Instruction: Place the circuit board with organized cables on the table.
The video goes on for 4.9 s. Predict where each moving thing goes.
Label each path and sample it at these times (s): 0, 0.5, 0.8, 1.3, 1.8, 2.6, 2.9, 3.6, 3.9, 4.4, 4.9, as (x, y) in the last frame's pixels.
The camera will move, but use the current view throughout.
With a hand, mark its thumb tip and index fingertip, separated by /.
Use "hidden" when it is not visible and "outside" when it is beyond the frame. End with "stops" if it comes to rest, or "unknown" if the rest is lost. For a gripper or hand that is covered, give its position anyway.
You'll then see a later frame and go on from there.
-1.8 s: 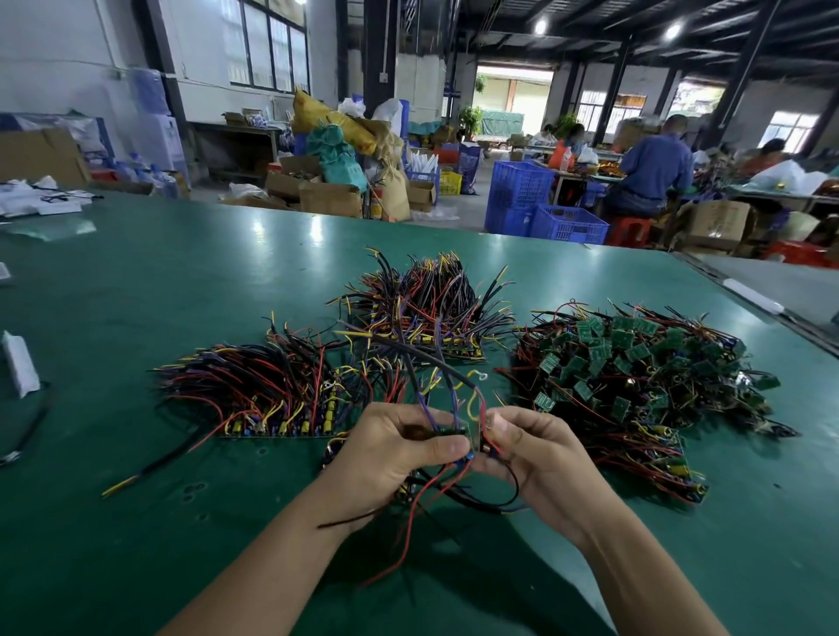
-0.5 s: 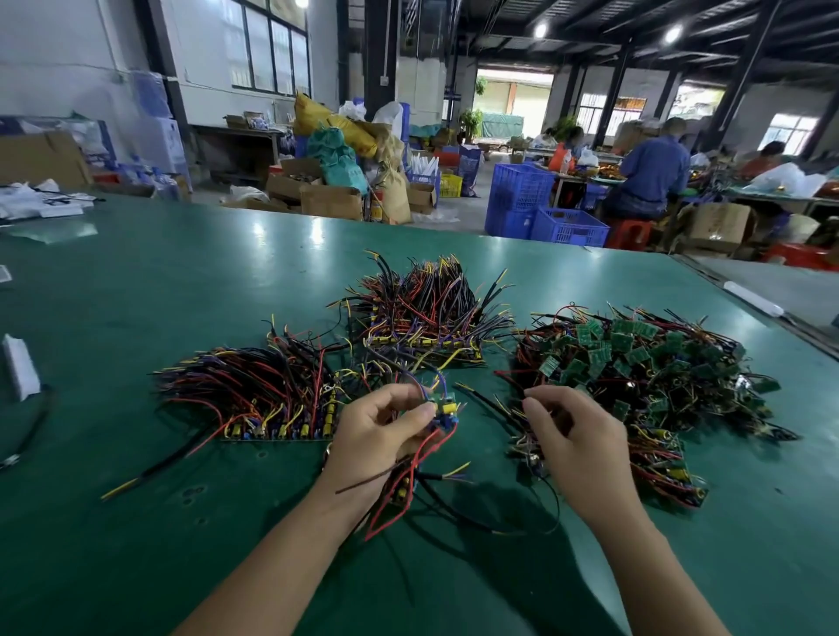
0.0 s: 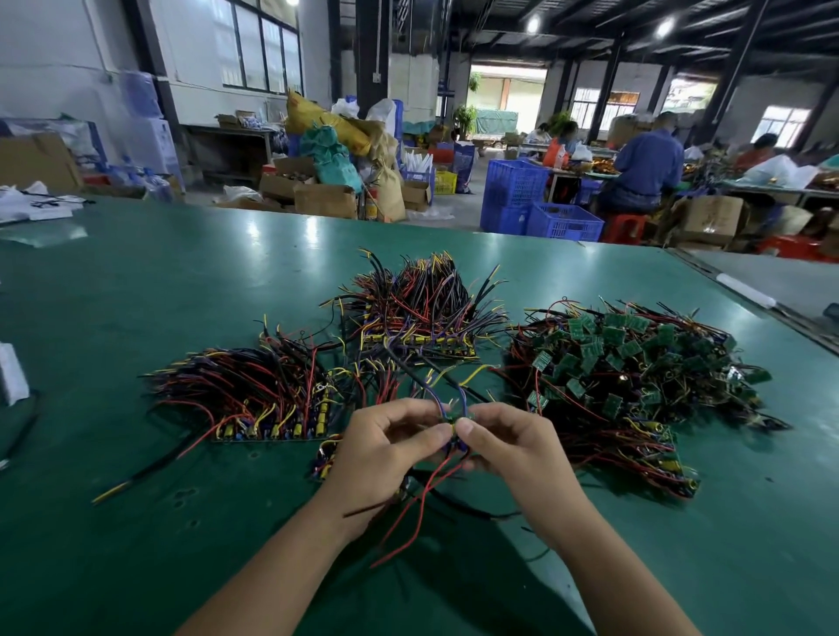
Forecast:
small wired circuit board: (460, 428) (460, 442) (460, 446) (472, 437) (532, 404) (482, 460) (478, 466) (527, 447) (521, 440) hidden hidden
small wired circuit board: (443, 425) (442, 437) (442, 439) (439, 430) (427, 412) (445, 424) (438, 418) (431, 424) (442, 442) (458, 466) (476, 440)
left hand: (453, 430)/(455, 417) (470, 458)/(456, 439) (466, 460)/(455, 442) (458, 456)/(454, 438) (432, 423)/(436, 415) (459, 434)/(468, 421) (449, 427)/(451, 421) (440, 422)/(450, 409) (452, 423)/(466, 412) (465, 456)/(461, 468) (459, 468)/(436, 388)
right hand: (458, 427)/(450, 426) (452, 435)/(449, 433) (461, 438)/(449, 440) (467, 423)/(458, 425) (536, 397)/(523, 367) (478, 430)/(441, 420) (454, 454)/(441, 429) (518, 456)/(517, 412) (504, 440)/(482, 388) (442, 497)/(434, 442) (458, 463)/(480, 444)

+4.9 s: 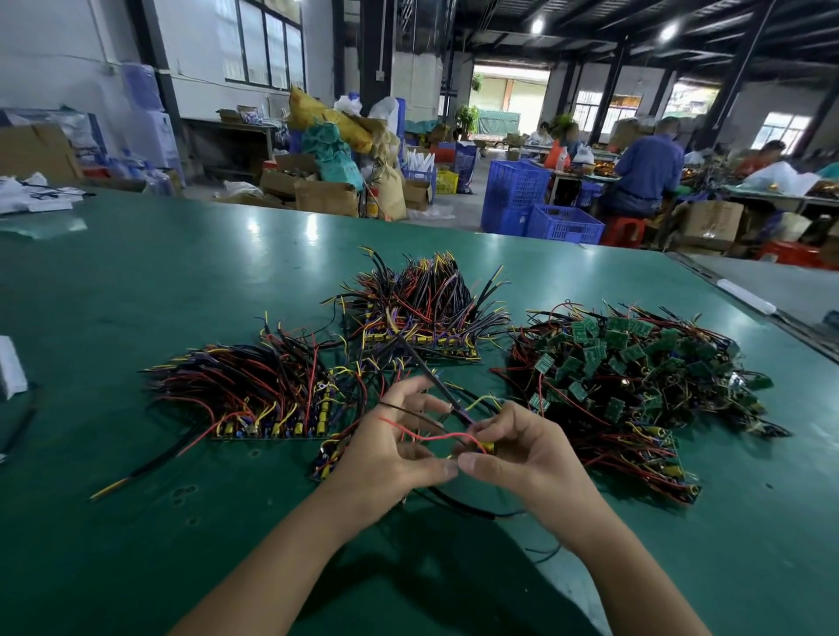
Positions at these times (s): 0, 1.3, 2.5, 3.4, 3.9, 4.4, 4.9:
small wired circuit board: (480, 443) (523, 458) hidden hidden hidden hidden hidden
bunch of wired circuit boards: hidden (514, 444) (545, 435) (526, 476) (535, 470) (481, 426) (435, 400)
left hand: (463, 470)/(440, 389) (450, 437)/(459, 417) (494, 405)/(499, 430) (493, 388)/(481, 365) (538, 410)/(529, 412) (452, 363)/(450, 354) (398, 349)/(396, 340)
right hand: (462, 466)/(484, 447) (489, 465)/(538, 463) (530, 424)/(521, 407) (497, 449)/(489, 444) (508, 470)/(491, 458) (546, 430)/(536, 406) (508, 505)/(486, 479)

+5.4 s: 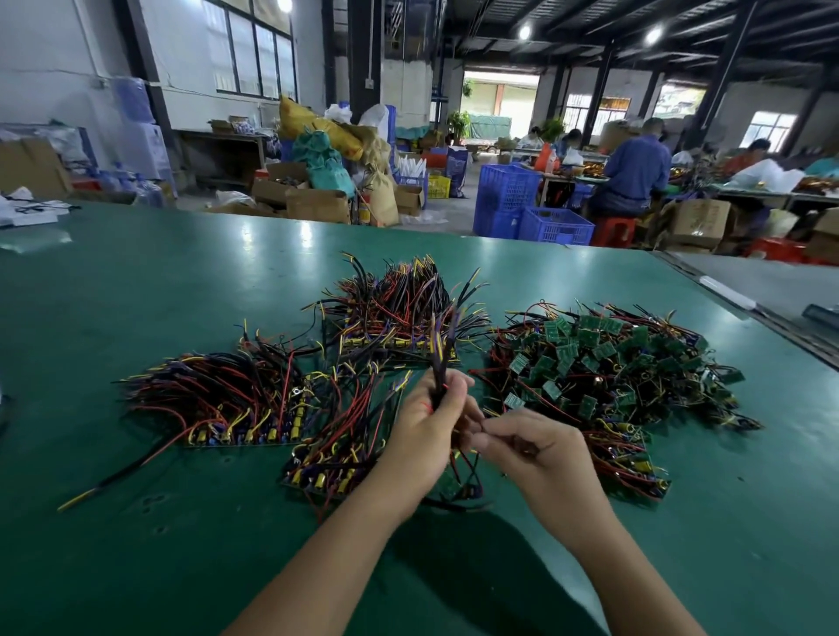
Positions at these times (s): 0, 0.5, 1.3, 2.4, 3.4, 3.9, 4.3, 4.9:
bunch of wired circuit boards: (452, 426) (456, 431) (568, 386) (572, 412) (581, 413) stops
panel of wired circuit boards: (334, 462) (334, 462) (334, 462) (334, 462) (350, 466) (406, 435) (419, 390) (405, 384)
left hand: (459, 375)/(473, 387) (450, 383)/(459, 392) (483, 412)/(486, 396) (478, 402)/(491, 393) (350, 445)/(332, 457) (399, 448)/(396, 426) (383, 395)/(340, 408) (398, 413)/(399, 397)
right hand: (474, 444)/(468, 437) (463, 448)/(444, 410) (591, 390)/(563, 365) (519, 406)/(545, 380) (422, 461)/(422, 491) (433, 441)/(437, 419) (482, 406)/(482, 412) (487, 418)/(471, 389)

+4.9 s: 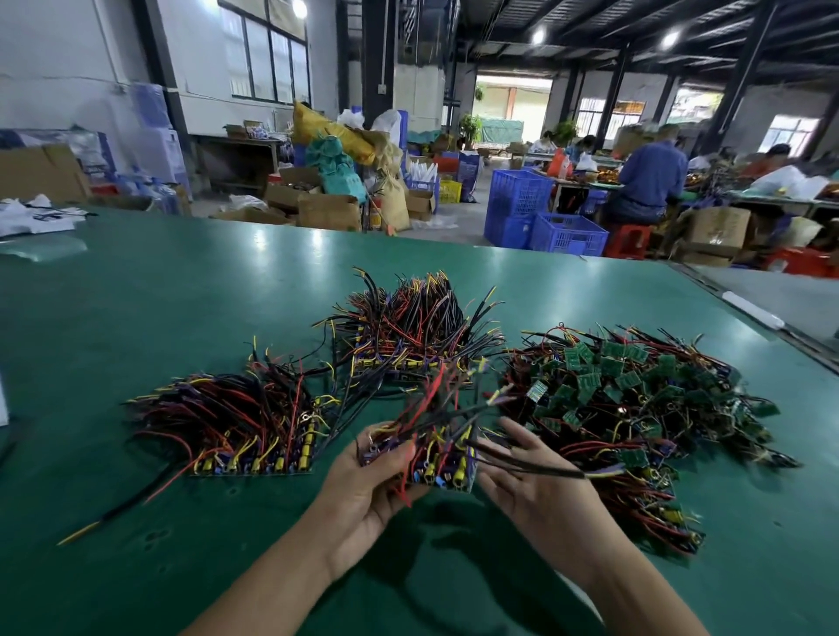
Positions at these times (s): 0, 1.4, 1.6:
panel of wired circuit boards: (426, 456) (438, 468) (440, 474)
left hand: (412, 451)/(412, 430) (467, 507)/(434, 460) (469, 511)/(433, 467)
right hand: (506, 457)/(487, 422) (478, 472)/(473, 476) (485, 449)/(477, 477)

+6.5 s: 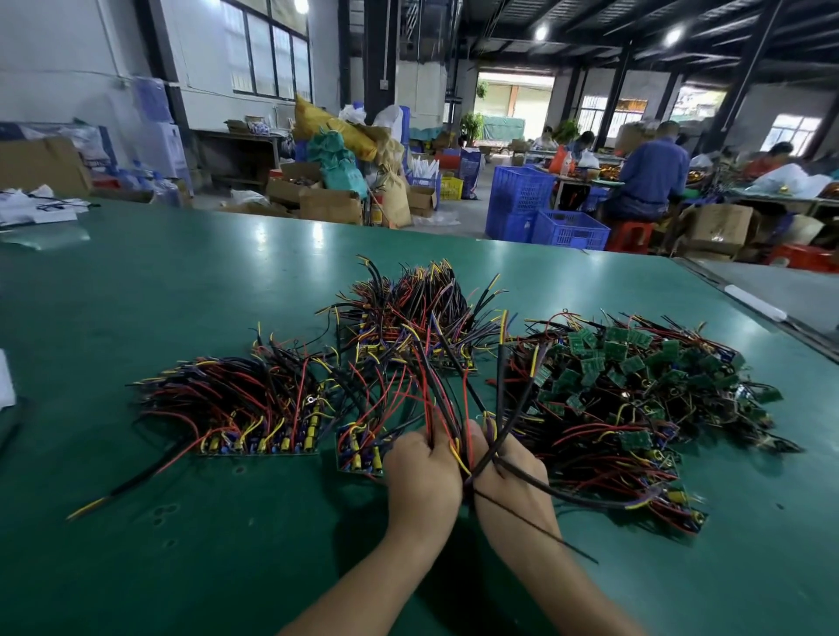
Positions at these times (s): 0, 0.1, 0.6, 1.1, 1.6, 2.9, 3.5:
panel of wired circuit boards: (387, 449) (386, 448) (385, 446) (370, 445) (350, 445) (348, 452) (348, 452)
strip of wired circuit boards: hidden hidden hidden (525, 457) (589, 430) (473, 427) (466, 416)
left hand: (438, 414)/(453, 462) (440, 413)/(455, 461) (442, 413)/(468, 453) (441, 408)/(440, 441) (418, 412)/(394, 428) (446, 407)/(457, 419) (436, 397)/(447, 399)

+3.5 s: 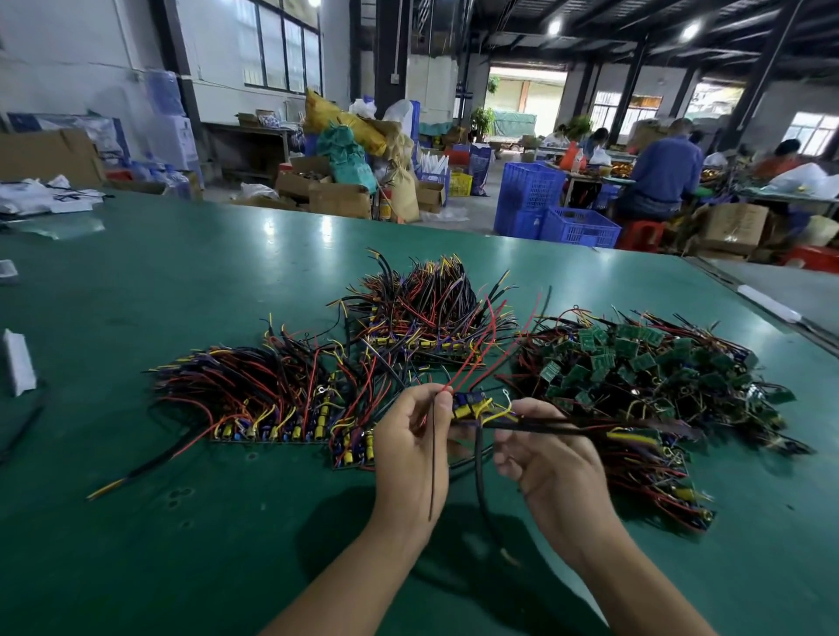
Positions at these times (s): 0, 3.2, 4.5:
strip of wired circuit boards: (477, 408) (477, 448) (474, 438)
left hand: (447, 388)/(458, 390) (485, 421)/(471, 451) (463, 376)/(433, 430)

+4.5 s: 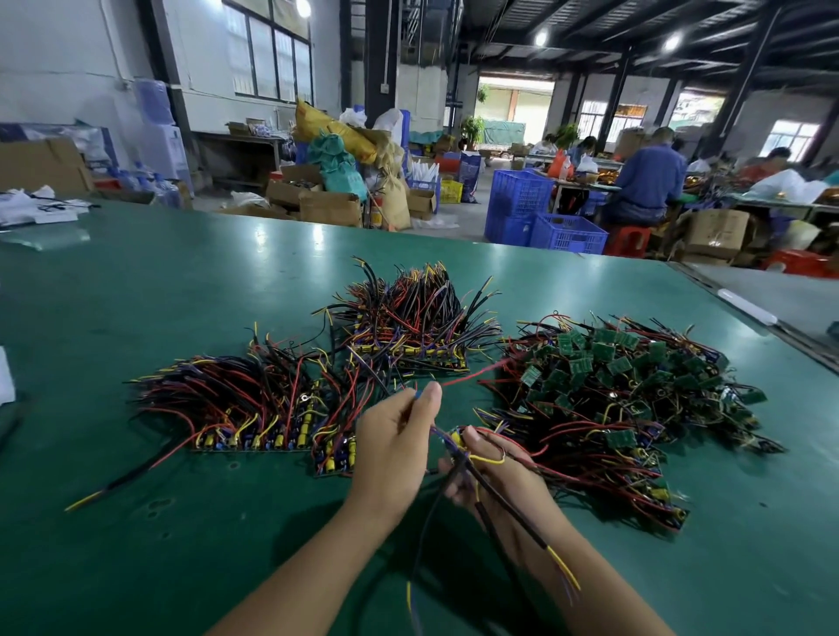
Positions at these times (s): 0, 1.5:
left hand: (440, 382)/(411, 436) (433, 427)/(425, 394)
right hand: (449, 433)/(436, 440) (466, 466)/(468, 457)

